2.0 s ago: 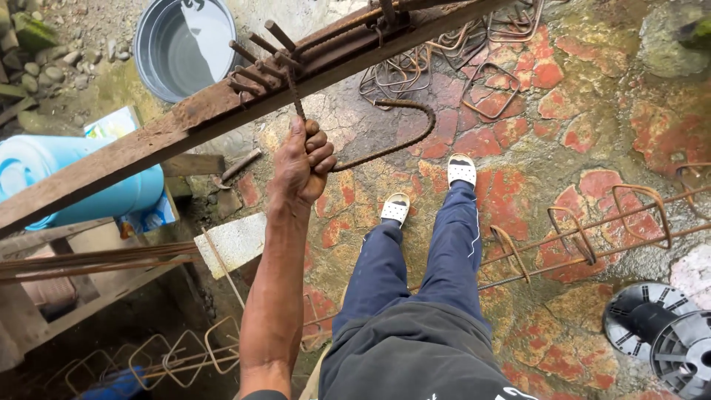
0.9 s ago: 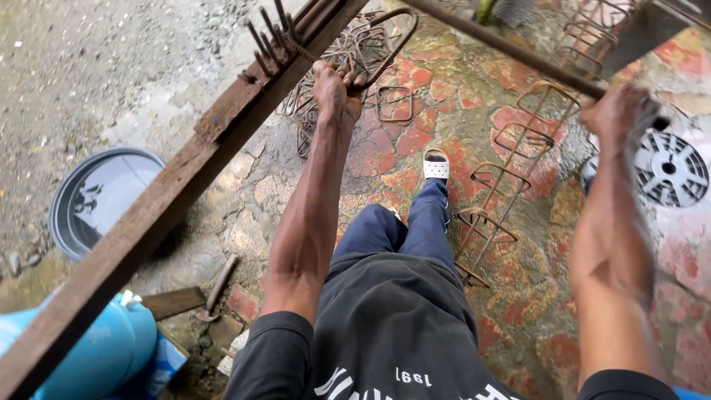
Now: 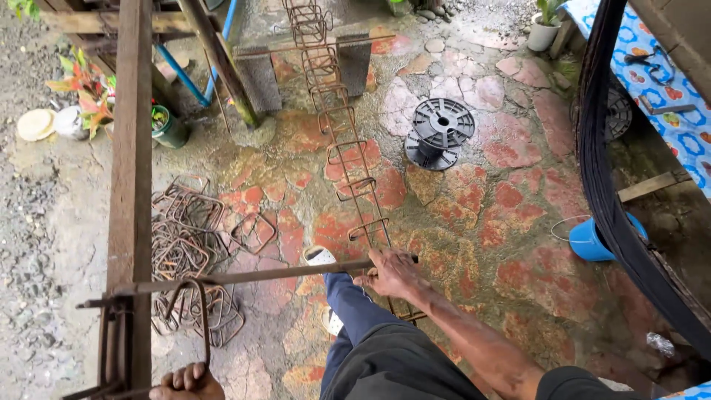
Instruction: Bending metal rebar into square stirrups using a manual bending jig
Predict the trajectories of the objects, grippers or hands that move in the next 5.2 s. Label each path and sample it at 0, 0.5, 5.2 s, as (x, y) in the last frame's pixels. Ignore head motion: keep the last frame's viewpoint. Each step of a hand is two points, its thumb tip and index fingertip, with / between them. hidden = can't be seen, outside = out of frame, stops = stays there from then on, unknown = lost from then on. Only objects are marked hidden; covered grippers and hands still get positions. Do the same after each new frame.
bent rebar stirrup: (167, 339) (174, 337) (121, 297)
left hand: (147, 395)/(167, 382) (154, 392)/(175, 382) (139, 376)/(172, 352)
right hand: (355, 281)/(371, 256) (356, 265)/(367, 269) unknown

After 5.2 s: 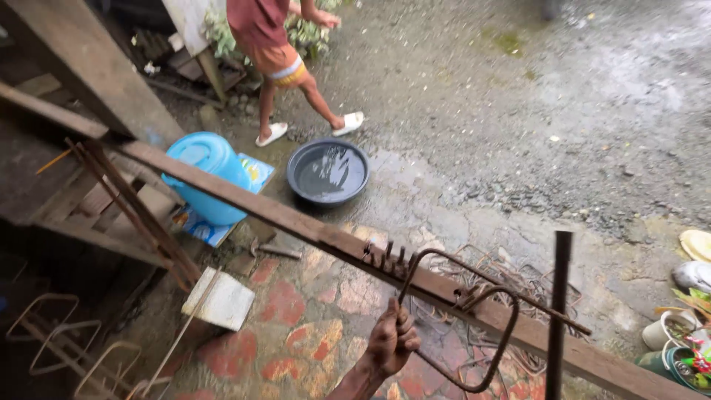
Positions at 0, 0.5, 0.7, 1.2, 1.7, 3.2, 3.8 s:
bent rebar stirrup: (461, 317) (424, 323) (425, 323) (418, 328) (414, 325) (438, 309) (429, 323)
long metal bending pipe: hidden hidden hidden (504, 396) outside outside outside
left hand: (392, 297)/(394, 324) (370, 303)/(377, 328) (371, 306)/(377, 329) (365, 308)/(368, 332) (360, 305)/(360, 329) (385, 284)/(386, 295) (377, 312)/(384, 328)

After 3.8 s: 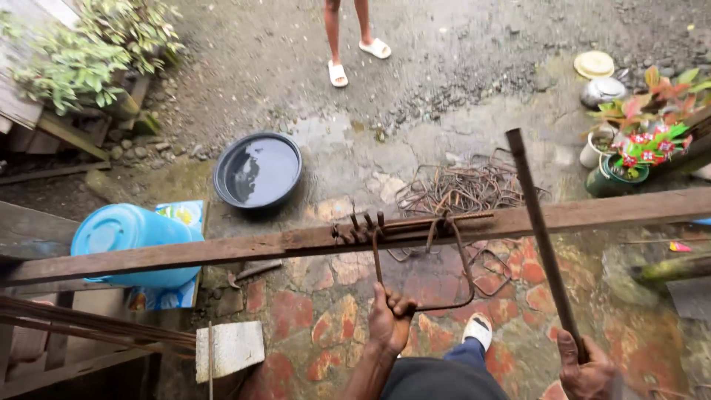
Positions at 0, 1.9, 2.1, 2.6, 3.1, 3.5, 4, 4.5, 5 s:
bent rebar stirrup: (423, 266) (404, 270) (404, 270) (411, 264) (420, 265) stops
long metal bending pipe: (552, 272) (501, 298) (512, 303) (508, 305) (551, 317) (566, 298) (579, 299) (593, 287) (593, 294)
left hand: (375, 285)/(388, 296) (386, 307)/(386, 271) (361, 290)/(361, 291) (369, 277)/(386, 283) (368, 269)/(378, 283) (367, 269)/(375, 283) (365, 266)/(375, 281) (361, 269)/(373, 277) (365, 273)/(375, 271)
right hand: (561, 333)/(561, 336) (518, 362)/(530, 392) (536, 375)/(536, 393) (520, 373)/outside (571, 386)/(567, 394) (593, 360)/(596, 376) (616, 347)/(620, 356) (657, 333)/(661, 321) (661, 334)/(663, 318)

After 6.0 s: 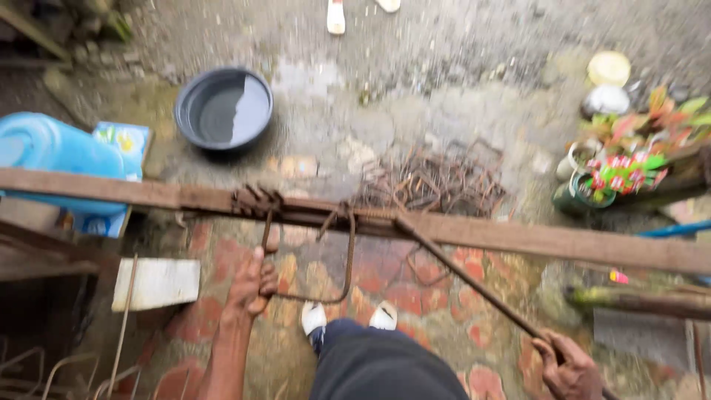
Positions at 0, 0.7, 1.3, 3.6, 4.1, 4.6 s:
long metal bending pipe: (500, 306) (529, 245) (522, 242) hidden hidden (496, 321)
left hand: (261, 250)/(271, 253) (258, 248)/(270, 252) (259, 250)/(275, 250) (257, 247)/(273, 250) (247, 238)/(258, 249) (250, 237)/(255, 252)
right hand: (538, 340)/(542, 330) (560, 262)/(562, 256) (541, 252)/(551, 242) unknown

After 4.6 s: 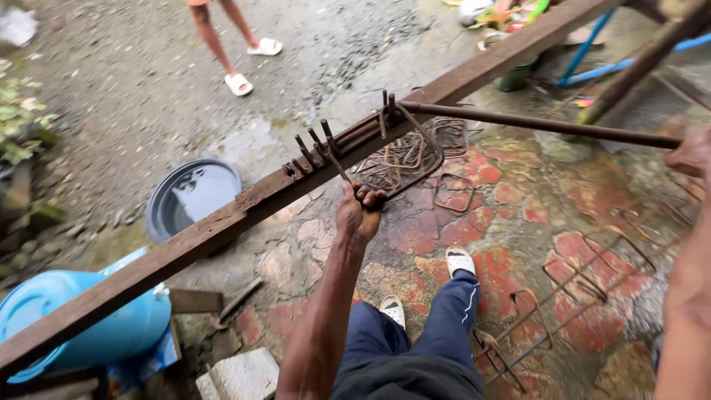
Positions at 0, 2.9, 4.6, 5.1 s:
bent rebar stirrup: (387, 153) (405, 165) hidden (414, 173)
long metal bending pipe: (561, 127) hidden hidden (437, 258)
left hand: (343, 179)/(357, 184) (361, 188)/(376, 194) (408, 204)/(405, 199) (385, 199)/(396, 204)

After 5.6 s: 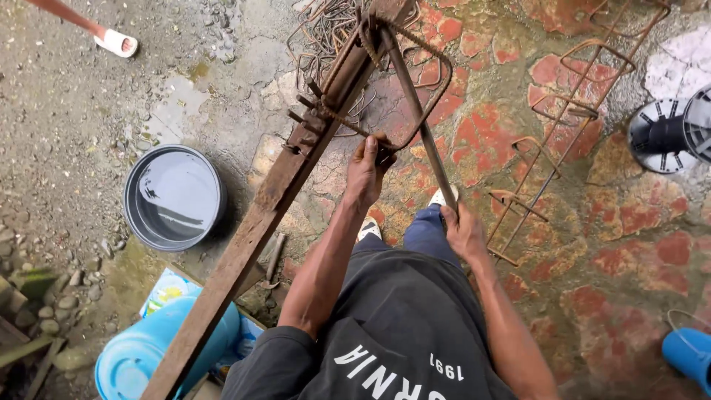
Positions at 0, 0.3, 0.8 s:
long metal bending pipe: (424, 131) (479, 258) (501, 244)
right hand: (442, 208)/(454, 224) (502, 313)/(511, 335) (504, 310)/(498, 318)

